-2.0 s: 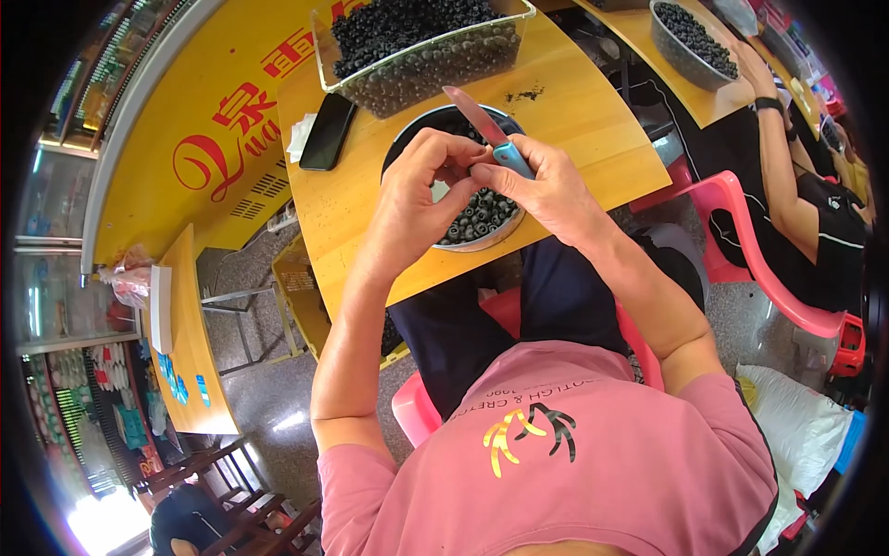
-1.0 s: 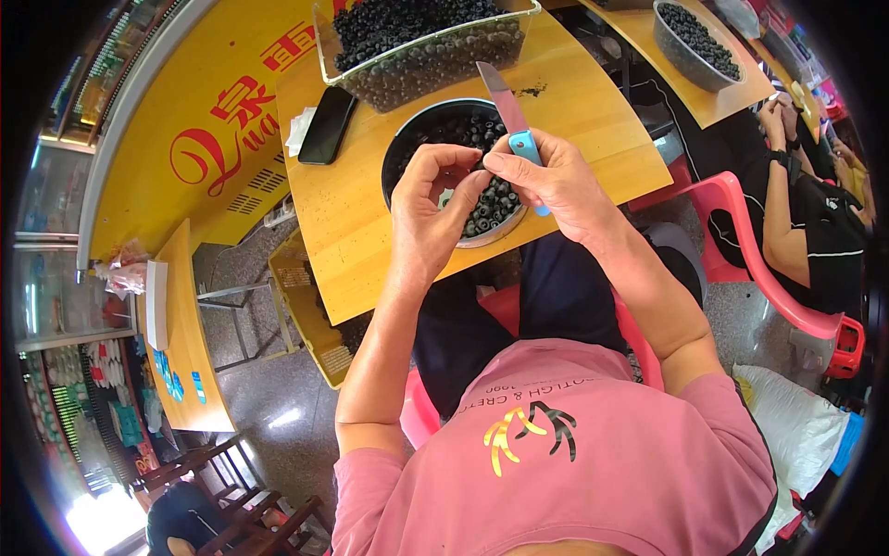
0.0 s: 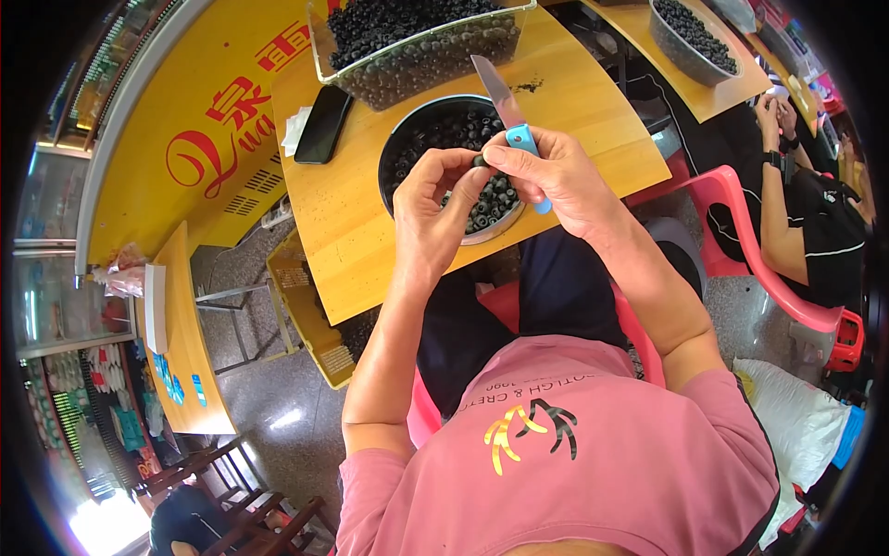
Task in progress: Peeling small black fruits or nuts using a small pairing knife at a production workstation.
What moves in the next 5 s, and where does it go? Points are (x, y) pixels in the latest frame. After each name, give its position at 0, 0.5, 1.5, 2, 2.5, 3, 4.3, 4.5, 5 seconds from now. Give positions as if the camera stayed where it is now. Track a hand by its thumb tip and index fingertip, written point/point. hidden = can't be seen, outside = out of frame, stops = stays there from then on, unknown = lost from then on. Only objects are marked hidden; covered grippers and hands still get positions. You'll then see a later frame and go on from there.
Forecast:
paring knife with blue handle: (515, 128) (515, 128) (494, 168) (496, 142) (504, 147) (518, 137) (511, 136) stops
small black fruit: (479, 161) (478, 167) (472, 163) (472, 174) (472, 173) (326, 195) hidden hidden hidden
left hand: (485, 174)/(478, 163) (482, 177)/(475, 164) (474, 173)/(473, 156) (469, 184)/(467, 168) (477, 187)/(471, 167) (336, 206)/(325, 197) (477, 179)/(470, 158) stops
right hand: (495, 150)/(489, 158) (496, 154)/(491, 163) (509, 176)/(507, 158) (511, 154)/(504, 133) (484, 168)/(486, 180) (506, 156)/(499, 162) (498, 152)/(490, 159) (495, 153)/(486, 162) (483, 166)/(477, 165)

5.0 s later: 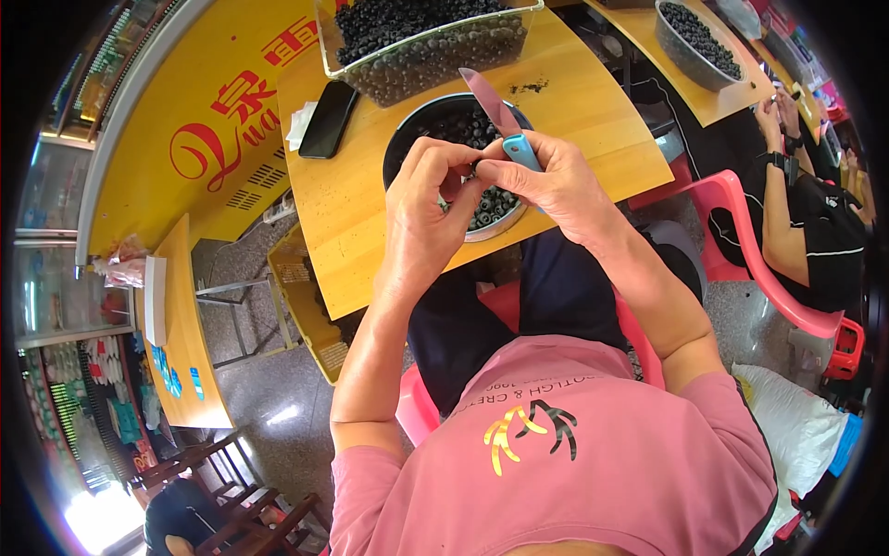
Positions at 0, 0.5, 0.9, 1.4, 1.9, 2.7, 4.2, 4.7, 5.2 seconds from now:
paring knife with blue handle: (514, 136) (513, 139) (514, 137) (517, 136) (493, 171) (498, 149) (465, 187) (467, 175) (487, 155)
small black fruit: (472, 170) (475, 165) (475, 168) (474, 172) (467, 163) (470, 188) (440, 186) (432, 195) (450, 184)
left hand: (483, 179)/(477, 158) (480, 179)/(471, 163) (479, 182)/(470, 168) (479, 184)/(472, 171) (464, 174)/(461, 161) (471, 197)/(464, 181) (440, 195)/(433, 176) (437, 208)/(430, 190) (456, 200)/(448, 181)
right hand: (487, 163)/(481, 163) (491, 160)/(480, 158) (487, 162)/(483, 160) (497, 161)/(486, 166) (495, 179)/(497, 163) (506, 162)/(505, 144) (477, 190)/(462, 167) (483, 185)/(468, 164) (461, 178)/(467, 188)

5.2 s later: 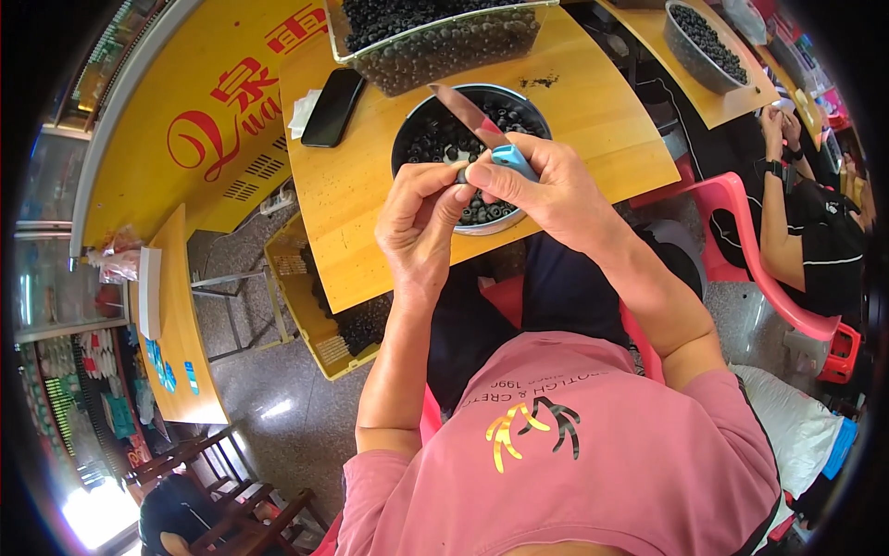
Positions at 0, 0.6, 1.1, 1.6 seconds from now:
paring knife with blue handle: (501, 147) (571, 104) (561, 118) (562, 126)
small black fruit: (463, 177) (276, 229) hidden hidden
left hand: (467, 192)/(460, 173) (286, 233)/(274, 228) (434, 175)/(435, 161) (476, 156)/(477, 144)
right hand: (476, 170)/(479, 181) (549, 114)/(535, 129) (541, 125)/(530, 140) (541, 136)/(528, 148)

